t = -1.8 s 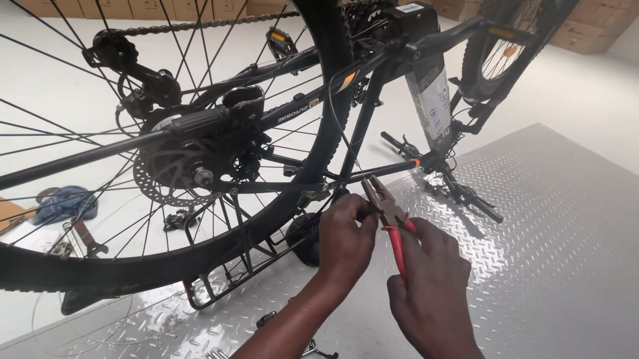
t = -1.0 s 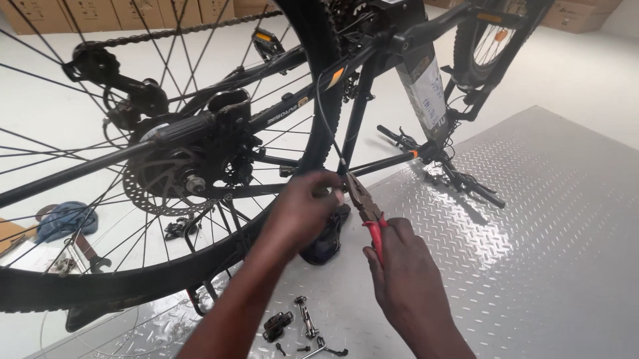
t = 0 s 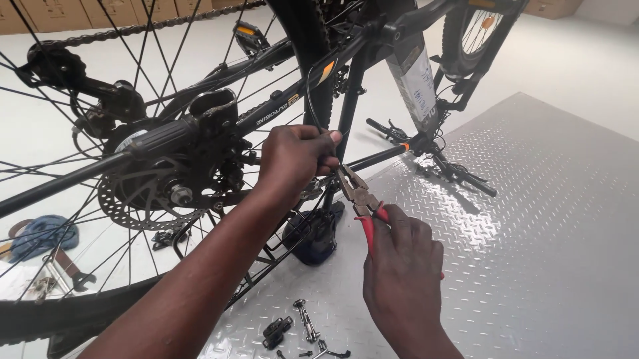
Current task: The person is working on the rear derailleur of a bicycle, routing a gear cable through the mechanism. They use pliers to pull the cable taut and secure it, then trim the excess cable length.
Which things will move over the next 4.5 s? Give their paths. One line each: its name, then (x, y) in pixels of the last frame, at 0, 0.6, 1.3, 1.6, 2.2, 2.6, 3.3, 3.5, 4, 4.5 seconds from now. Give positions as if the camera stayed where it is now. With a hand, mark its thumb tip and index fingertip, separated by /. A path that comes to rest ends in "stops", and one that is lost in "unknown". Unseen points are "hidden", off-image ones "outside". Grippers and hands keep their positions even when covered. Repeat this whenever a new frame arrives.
red-handled pliers: (369, 211) (352, 229) (369, 236) (371, 226) (369, 225) (368, 223) (340, 239) (342, 251) (329, 260) (356, 228)
thin bicycle cable with black housing: (334, 156) (332, 163) (321, 156) (325, 152) (325, 153) (324, 154) (317, 165) (317, 162) (316, 159) (321, 155)
left hand: (342, 132)/(333, 139) (337, 138)/(339, 148) (325, 131)/(327, 140) (326, 128)/(328, 138) (325, 127)/(329, 139) (324, 128)/(327, 142) (322, 136)/(323, 144) (323, 134)/(321, 134) (318, 130)/(321, 137) (319, 126)/(320, 128)
right hand: (377, 248)/(374, 222) (348, 261)/(337, 269) (361, 279)/(354, 242) (378, 261)/(372, 227) (369, 254)/(370, 227) (371, 258)/(369, 229) (348, 287)/(347, 273) (357, 307)/(367, 286) (329, 321)/(314, 275) (365, 275)/(355, 236)

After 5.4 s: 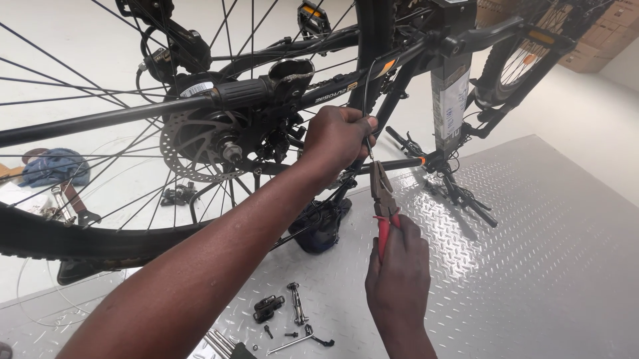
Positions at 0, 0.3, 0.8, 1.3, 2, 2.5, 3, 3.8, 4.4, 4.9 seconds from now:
red-handled pliers: (386, 213) (363, 221) (357, 229) (373, 232) (374, 223) (384, 221) (379, 219) (366, 233) (360, 247) (379, 216)
left hand: (374, 119)/(376, 128) (370, 124)/(372, 136) (370, 117)/(372, 122) (373, 114)/(377, 125) (375, 115)/(375, 134) (373, 115)/(374, 135) (369, 116)/(350, 139) (373, 111)/(376, 123) (375, 106)/(377, 118) (372, 104)/(376, 117)
right hand: (380, 244)/(386, 220) (352, 267)/(345, 253) (349, 289)/(335, 251) (367, 282)/(371, 238) (362, 255)/(372, 233) (374, 255)/(383, 230) (369, 252)/(379, 231) (378, 283)/(370, 259) (355, 293)/(359, 256) (370, 247)/(372, 216)

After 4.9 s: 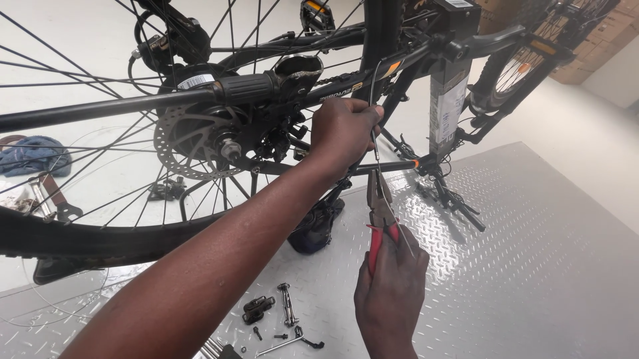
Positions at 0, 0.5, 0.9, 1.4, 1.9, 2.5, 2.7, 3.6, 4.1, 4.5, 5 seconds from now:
red-handled pliers: (383, 224) (389, 228) (390, 226) (372, 255) (359, 268) (349, 292) (369, 262) (379, 222) (354, 230) (360, 263) (369, 268)
thin bicycle cable with black housing: (375, 142) (377, 144) (376, 145) (365, 149) (360, 148) (365, 145) (367, 143) (369, 140) (360, 144) (365, 145) (366, 144)
left hand: (381, 109)/(383, 122) (380, 109)/(384, 125) (379, 111)/(383, 125) (375, 114)/(379, 127) (376, 108)/(377, 119) (379, 109)/(379, 115) (380, 108)/(378, 114) (379, 108)/(380, 121) (371, 111)/(373, 123) (375, 106)/(378, 123) (374, 106)/(375, 111)
right hand: (373, 255)/(377, 224) (379, 254)/(388, 236) (381, 256)/(390, 238) (381, 305)/(368, 294) (359, 329)/(338, 299) (359, 340)/(345, 299) (364, 305)/(369, 267) (370, 252)/(387, 221) (339, 283)/(325, 257) (354, 328)/(353, 303) (375, 337)/(379, 306)

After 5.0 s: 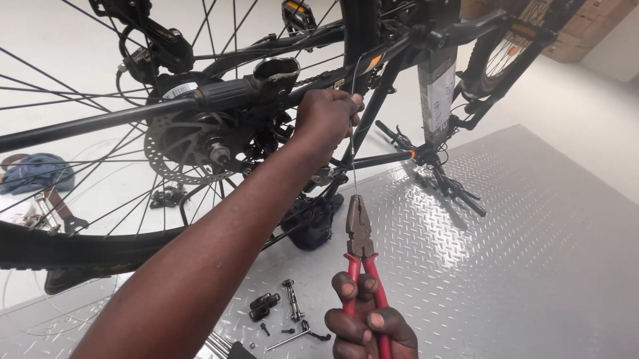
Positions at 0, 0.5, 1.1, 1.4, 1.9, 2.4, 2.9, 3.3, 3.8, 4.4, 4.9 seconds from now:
red-handled pliers: (361, 255) (348, 331) (366, 235) (368, 216) (368, 213) (353, 217) (362, 255) (347, 287) (373, 219) stops
right hand: (370, 321)/(372, 291) (326, 317)/(313, 306) (357, 285)/(363, 243) (358, 266)/(369, 225) (362, 261)/(370, 219) (347, 262)/(331, 247) (367, 320)/(370, 300) (320, 296)/(322, 300) (362, 265)/(373, 225) stops

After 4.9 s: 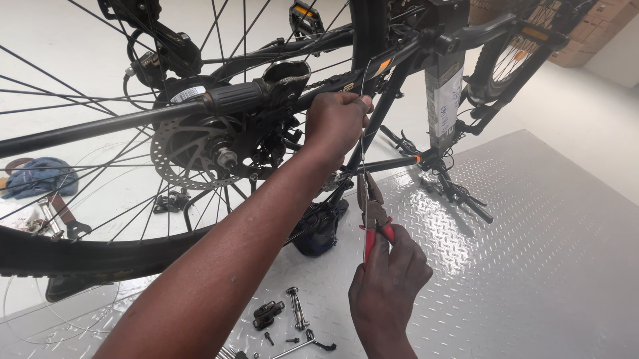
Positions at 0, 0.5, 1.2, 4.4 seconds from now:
red-handled pliers: (376, 224) (377, 225) (365, 236) hidden
thin bicycle cable with black housing: (361, 140) (363, 139) (363, 142) (313, 129)
left hand: (369, 99)/(372, 109) (369, 99)/(373, 111) (366, 103)/(373, 116) (296, 140)/(315, 147)
right hand: (368, 273)/(380, 234) (377, 252)/(378, 234) (356, 287)/(354, 241) (327, 335)/(331, 306)

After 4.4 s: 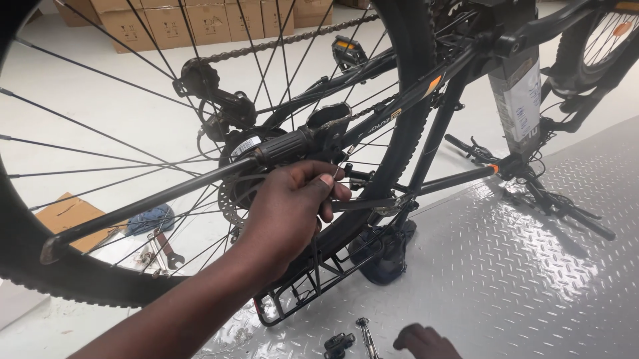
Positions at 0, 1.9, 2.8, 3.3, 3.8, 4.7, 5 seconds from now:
red-handled pliers: hidden hidden hidden (446, 269) (435, 265) (426, 285) (430, 281)
thin bicycle cable with black housing: (341, 163) (384, 181) (405, 176) (405, 178) (404, 182) (411, 192) (409, 193)
left hand: (324, 176)/(346, 180) (402, 232)/(395, 230) (413, 245)/(417, 247) (424, 243)/(414, 254) (414, 252)/(416, 255) (413, 174)/(415, 175) (413, 176)/(414, 178)

